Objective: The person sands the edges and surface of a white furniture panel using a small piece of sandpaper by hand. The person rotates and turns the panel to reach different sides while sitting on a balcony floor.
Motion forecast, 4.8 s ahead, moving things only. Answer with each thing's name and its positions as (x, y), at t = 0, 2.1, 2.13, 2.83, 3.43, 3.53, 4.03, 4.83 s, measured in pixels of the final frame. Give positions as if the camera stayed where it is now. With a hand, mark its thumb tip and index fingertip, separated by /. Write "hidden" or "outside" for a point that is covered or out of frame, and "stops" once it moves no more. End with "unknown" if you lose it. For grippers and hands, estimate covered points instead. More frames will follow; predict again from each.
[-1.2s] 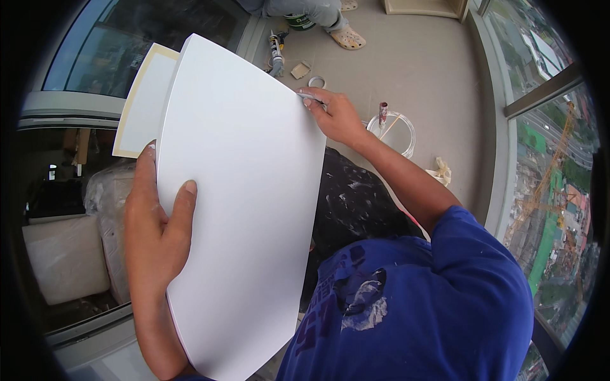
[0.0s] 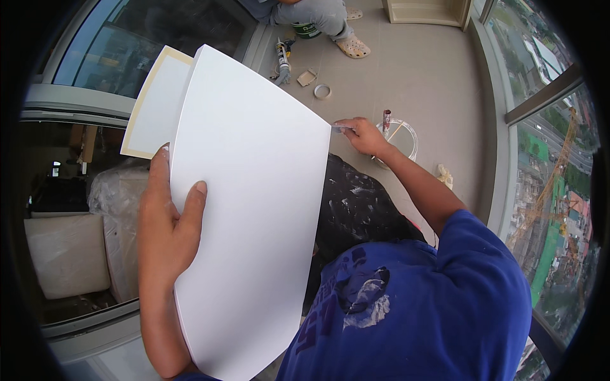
plain white furniture panel: (250, 210) (253, 197) stops
small grey sandpaper piece: (338, 129) (336, 118) (334, 117) (247, 45) (253, 43) (272, 64) (346, 128) (344, 125)
left hand: (198, 184)/(172, 145) (196, 175)/(175, 136) (197, 174)/(176, 135) (204, 172)/(179, 135) (205, 172)/(183, 132) (202, 173)/(177, 136) stops
right hand: (344, 128)/(338, 122) (334, 120)/(329, 115) (332, 118)/(327, 113) (251, 52)/(237, 43) (256, 52)/(244, 41) (274, 71)/(263, 61) (348, 128)/(341, 121) (349, 125)/(343, 116)

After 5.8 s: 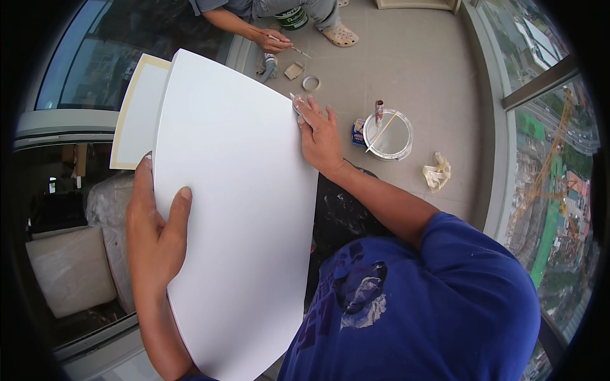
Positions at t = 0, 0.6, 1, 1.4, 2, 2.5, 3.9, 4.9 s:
plain white furniture panel: (240, 210) (240, 211) (239, 214) (239, 215) (239, 216) (241, 216) (231, 226) (233, 218)
small grey sandpaper piece: (295, 107) (266, 91) (274, 100) (322, 118) (235, 56) (299, 92) (225, 49) (251, 67)
left hand: (177, 192)/(152, 155) (183, 189)/(158, 153) (178, 193)/(153, 160) (178, 196)/(152, 160) (189, 192)/(161, 156) (192, 191)/(160, 153) (184, 195)/(154, 159) (189, 196)/(160, 157)
right hand: (301, 121)/(294, 102) (275, 107)/(264, 82) (287, 118)/(275, 94) (325, 120)/(317, 113) (239, 59)/(227, 49) (304, 94)/(293, 87) (231, 48)/(220, 40) (235, 51)/(208, 36)

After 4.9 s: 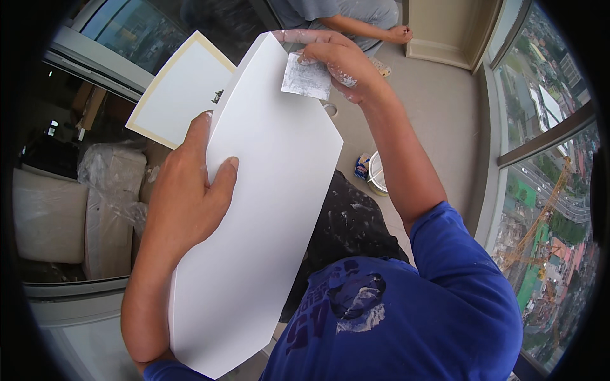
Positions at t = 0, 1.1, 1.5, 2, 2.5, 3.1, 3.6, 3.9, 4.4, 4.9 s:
plain white furniture panel: (259, 198) (266, 199) (262, 204) (254, 207) (237, 253) (230, 282) (223, 265) (217, 283) (219, 306) (218, 311)
small grey sandpaper piece: (307, 76) (349, 170) (361, 165) (364, 151) (304, 109) (284, 110) (298, 105) (305, 103) (309, 95) (301, 89)
left hand: (227, 164)/(205, 123) (217, 162)/(198, 117) (220, 161)/(196, 120) (229, 161)/(207, 117) (232, 147)/(228, 102) (206, 217)/(197, 165) (182, 326)/(166, 292) (174, 349)/(161, 327) (174, 366)/(166, 355) (172, 373)/(155, 366)
right hand: (301, 58)/(279, 37) (346, 156)/(340, 151) (358, 157)/(340, 153) (362, 147)/(349, 139) (307, 97)/(291, 86) (287, 104)/(273, 95) (300, 99)/(288, 89) (302, 96)/(293, 85) (308, 82)/(292, 75) (300, 76)/(268, 62)

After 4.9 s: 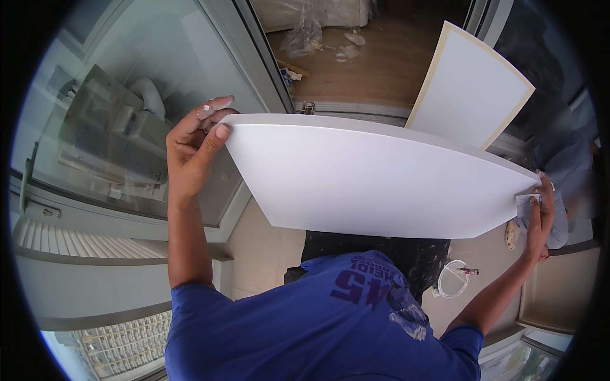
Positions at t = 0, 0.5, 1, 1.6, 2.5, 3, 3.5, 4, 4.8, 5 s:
plain white furniture panel: (362, 181) (379, 191) (371, 195) (369, 199) (335, 201) (322, 202) (315, 209) (327, 196) (353, 198) (344, 197)
small grey sandpaper piece: (527, 205) (527, 194) (511, 174) (431, 159) (247, 155) (215, 161) (218, 148) (220, 150) (306, 150) (312, 149)
left hand: (225, 128)/(219, 98) (259, 162)/(252, 136) (257, 168)/(249, 142) (248, 172)/(235, 139) (266, 179)/(261, 158) (270, 178)/(264, 157) (274, 170)/(270, 151) (272, 168)/(266, 146) (257, 173)/(248, 145) (269, 176)/(260, 149)
right hand: (535, 203)/(541, 176) (529, 188)/(537, 172) (492, 176)/(503, 164) (409, 168)/(422, 153) (240, 162)/(246, 150) (214, 166)/(221, 150) (216, 150)/(219, 136) (243, 160)/(222, 148) (330, 169)/(311, 149) (338, 173)/(317, 152)

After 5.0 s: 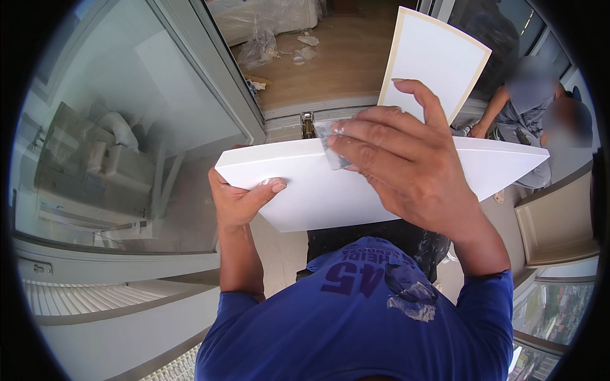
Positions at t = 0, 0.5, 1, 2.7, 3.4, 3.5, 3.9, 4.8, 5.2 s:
plain white furniture panel: (362, 186) (360, 186) (352, 182) (361, 163) (357, 165) (356, 165) (362, 164) stops
small grey sandpaper piece: (334, 144) (286, 145) hidden (452, 113) (276, 184) (282, 204) (268, 167) (260, 165) (280, 197)
left hand: (282, 182)/(267, 156) (280, 180)/(268, 156) (268, 167)/(256, 135) (416, 125)/(419, 118) (289, 207)/(287, 194) (302, 223)/(295, 206) (312, 201)/(280, 177) (312, 198)/(272, 171) (312, 223)/(286, 200)
right hand: (362, 162)/(342, 145) (316, 162)/(297, 143) (416, 141)/(409, 121) (448, 112)/(446, 92) (414, 123)/(418, 99) (414, 123)/(417, 98) (416, 120)/(419, 98) (415, 120)/(418, 97) (413, 115)/(416, 92)

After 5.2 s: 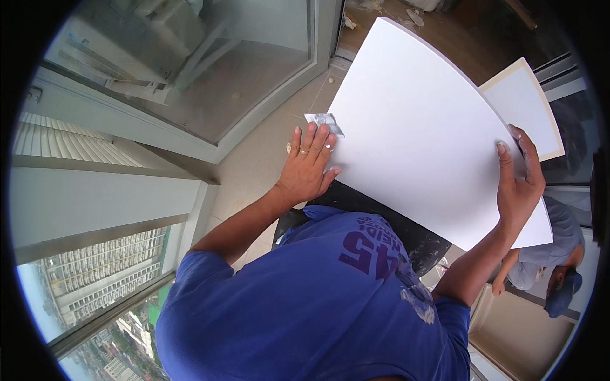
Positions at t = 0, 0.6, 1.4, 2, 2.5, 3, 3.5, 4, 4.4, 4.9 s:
plain white furniture panel: (429, 143) (426, 143) (423, 144) (424, 141) (419, 141) (415, 140) (420, 139) (415, 142) (417, 135) (412, 130)
small grey sandpaper piece: (324, 126) (316, 142) (308, 158) (310, 150) (310, 132) (297, 164) (304, 154) (364, 29) (367, 15) (293, 166)
left hand: (336, 169)/(329, 132) (326, 181)/(322, 149) (320, 191)/(314, 161) (323, 184)/(316, 152) (315, 142)/(318, 121) (296, 169)/(305, 158) (307, 156)/(310, 142) (352, 62)/(353, 37) (351, 47)/(347, 21) (299, 170)/(301, 159)

